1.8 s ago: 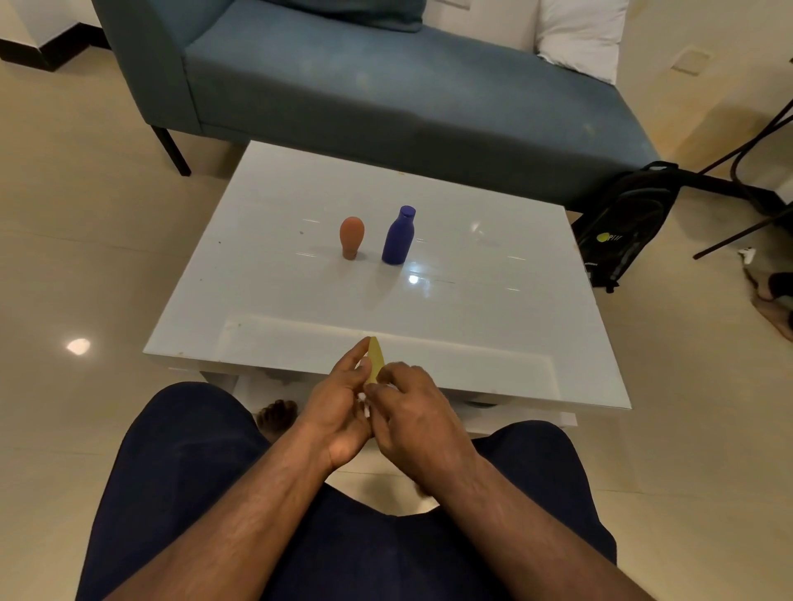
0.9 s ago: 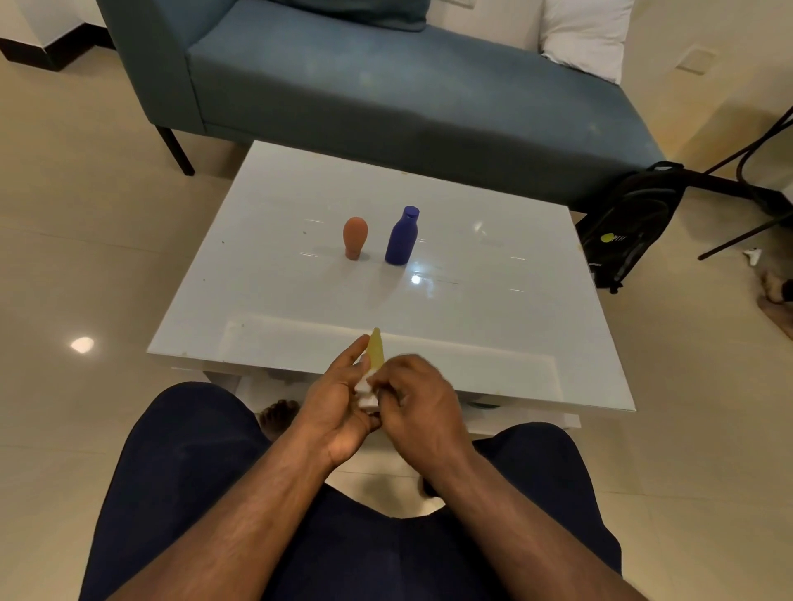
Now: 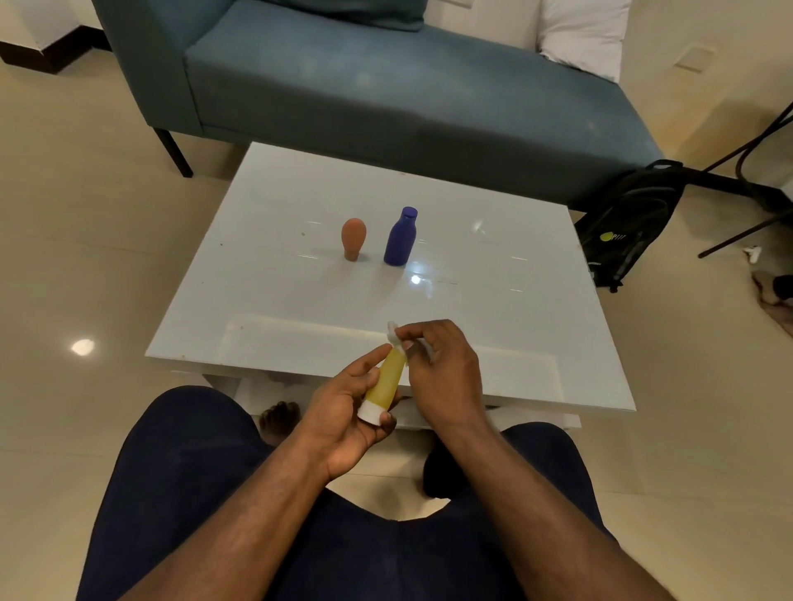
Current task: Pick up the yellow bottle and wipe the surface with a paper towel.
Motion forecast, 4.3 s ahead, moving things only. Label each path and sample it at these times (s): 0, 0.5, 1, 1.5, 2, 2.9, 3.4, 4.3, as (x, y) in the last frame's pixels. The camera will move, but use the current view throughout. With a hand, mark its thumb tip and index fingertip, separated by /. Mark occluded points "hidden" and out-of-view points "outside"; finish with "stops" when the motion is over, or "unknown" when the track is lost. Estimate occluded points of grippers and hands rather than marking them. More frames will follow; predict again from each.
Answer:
yellow squeeze bottle with white cap: (383, 385) (383, 384) (374, 378) (372, 381) (370, 372) (374, 384) (380, 378) (383, 385)
white paper towel: (395, 336) (384, 347) (381, 359) (374, 366) (418, 361) (391, 342) (397, 348) (399, 351)
left hand: (380, 372)/(395, 353) (385, 360)/(406, 362) (365, 356)/(392, 365) (361, 358)/(387, 367) (355, 350)/(384, 363) (376, 359)/(399, 376) stops
right hand: (411, 340)/(401, 334) (392, 363)/(383, 349) (399, 371)/(387, 360) (392, 385)/(372, 366) (422, 353)/(414, 340) (403, 351)/(387, 341) (417, 355)/(399, 343) (411, 360)/(397, 347)

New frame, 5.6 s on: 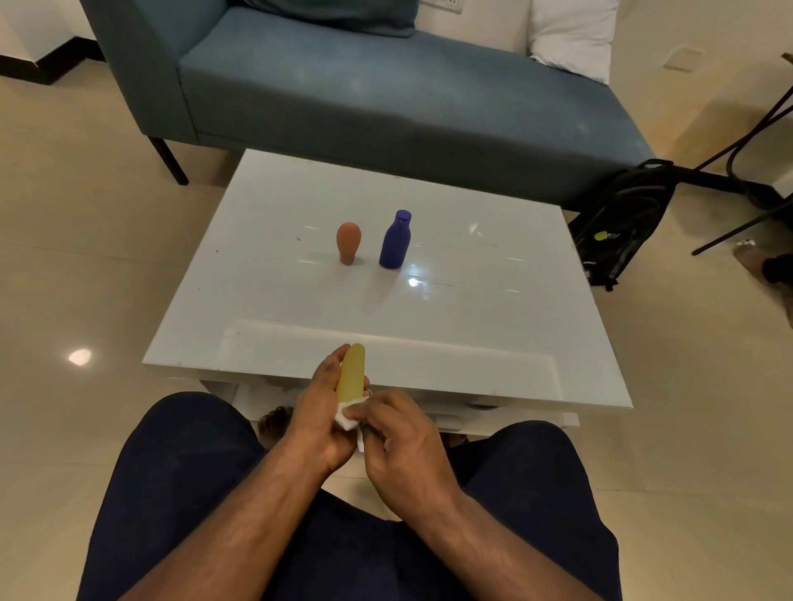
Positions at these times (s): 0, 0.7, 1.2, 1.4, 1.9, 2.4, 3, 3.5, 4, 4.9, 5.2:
yellow squeeze bottle with white cap: (351, 382) (357, 379) (359, 392) (364, 394) (359, 392) (360, 392) (372, 392) (385, 402) (383, 406) (377, 405) (376, 402)
white paper towel: (351, 418) (375, 405) (376, 396) (382, 387) (368, 395) (372, 380) (420, 370) (411, 373) (409, 371) (404, 370) (395, 351)
left hand: (340, 355)/(363, 354) (351, 353)/(370, 368) (365, 365)/(374, 384) (369, 367)/(377, 386) (367, 365)/(379, 381) (367, 365)/(377, 382) (378, 359)/(380, 351) (388, 357)/(399, 374) (391, 357)/(403, 371) (377, 350)/(400, 392) (378, 349)/(399, 388)
right hand: (370, 421)/(348, 408) (391, 401)/(374, 386) (392, 397)/(376, 383) (397, 385)/(384, 374) (389, 388)/(375, 379) (380, 385)/(375, 378) (425, 356)/(424, 345) (417, 360)/(398, 350) (412, 353)/(397, 345) (404, 353)/(392, 346) (405, 348)/(396, 334)

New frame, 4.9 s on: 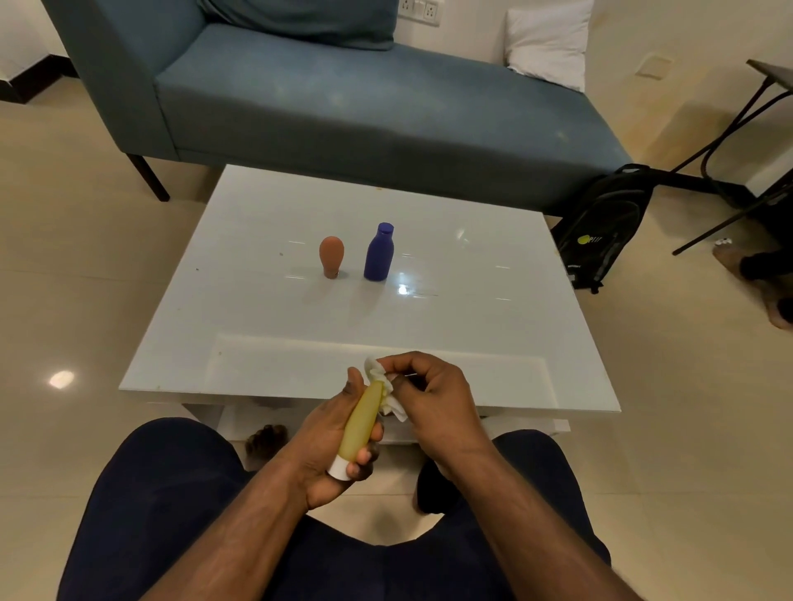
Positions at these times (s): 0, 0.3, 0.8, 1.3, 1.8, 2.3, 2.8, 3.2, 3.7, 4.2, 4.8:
yellow squeeze bottle with white cap: (358, 429) (355, 425) (355, 426) (368, 425) (354, 421) (366, 402) (404, 313) (422, 260) stops
white paper towel: (387, 389) (376, 370) (369, 358) (369, 361) (357, 401) (415, 368) (429, 355) (428, 351) (431, 348) (429, 339) (403, 355)
left hand: (359, 369)/(385, 410) (360, 367)/(384, 406) (358, 370)/(387, 402) (363, 376)/(387, 391) (341, 370)/(382, 388) (370, 384)/(378, 379) (405, 308)/(398, 297) (416, 270)/(416, 264) (421, 268)/(418, 252) (434, 340)/(433, 344) (395, 336)/(398, 340)
right hand: (386, 371)/(374, 365) (387, 366)/(378, 352) (384, 360)/(376, 347) (384, 363)/(378, 353) (367, 401)/(357, 394) (423, 367)/(424, 346) (440, 351)/(435, 337) (439, 346)/(434, 332) (441, 345)/(437, 330) (444, 337)/(446, 324) (422, 344)/(426, 323)

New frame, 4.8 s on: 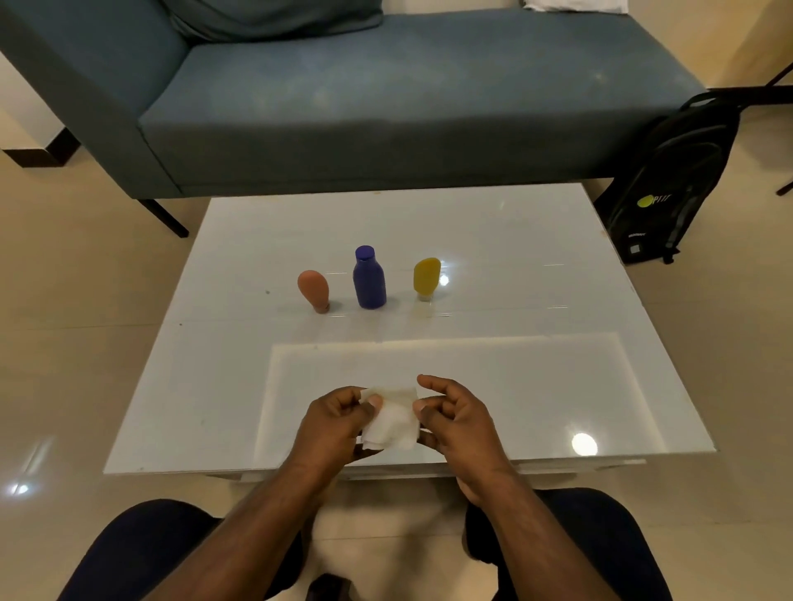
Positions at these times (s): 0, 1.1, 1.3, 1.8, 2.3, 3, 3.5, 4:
white paper towel: (392, 419) (355, 428) (344, 417) (309, 375) (311, 375) (302, 378) stops
left hand: (377, 399)/(384, 401) (339, 427)/(342, 415) (329, 426)/(330, 392) (292, 385)/(301, 357) (302, 396)/(306, 366) (324, 429)/(306, 383) (318, 512)/(298, 448) (347, 465)/(319, 409)
right hand: (410, 409)/(415, 378) (365, 429)/(362, 403) (364, 427)/(362, 396) (359, 428)/(358, 403) (359, 433)/(356, 415) (372, 444)/(371, 421) (390, 500)/(392, 458) (387, 454)/(403, 399)

